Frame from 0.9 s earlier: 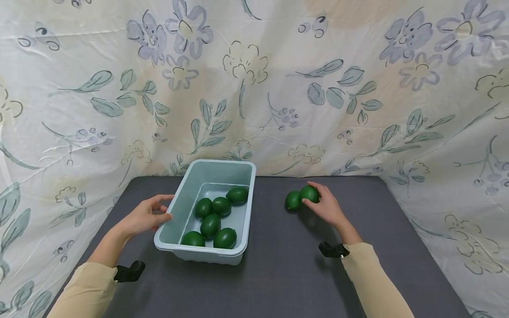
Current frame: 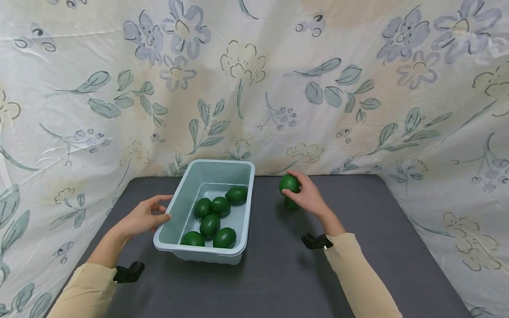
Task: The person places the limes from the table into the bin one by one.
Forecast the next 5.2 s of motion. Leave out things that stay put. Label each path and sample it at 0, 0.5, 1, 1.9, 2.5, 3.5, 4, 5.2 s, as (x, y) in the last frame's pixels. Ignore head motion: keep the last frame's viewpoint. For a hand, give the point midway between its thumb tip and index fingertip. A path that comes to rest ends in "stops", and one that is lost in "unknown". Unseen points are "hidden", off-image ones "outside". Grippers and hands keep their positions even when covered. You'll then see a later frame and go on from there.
green lime: (289, 185) (274, 176) (256, 173) (232, 176) (224, 181) (233, 210) stops
right hand: (287, 181) (271, 173) (253, 171) (227, 174) (219, 179) (254, 174) (274, 175) (291, 192)

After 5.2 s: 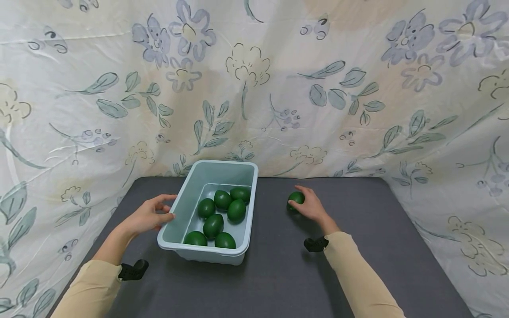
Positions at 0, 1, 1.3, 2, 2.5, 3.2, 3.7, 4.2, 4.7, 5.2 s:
green lime: (296, 201) (296, 198) (295, 195) (283, 181) (272, 174) (254, 173) (241, 177) (230, 181) (225, 187) (231, 230)
right hand: (295, 194) (294, 195) (293, 191) (280, 178) (269, 172) (251, 172) (236, 175) (226, 179) (219, 186) (225, 184)

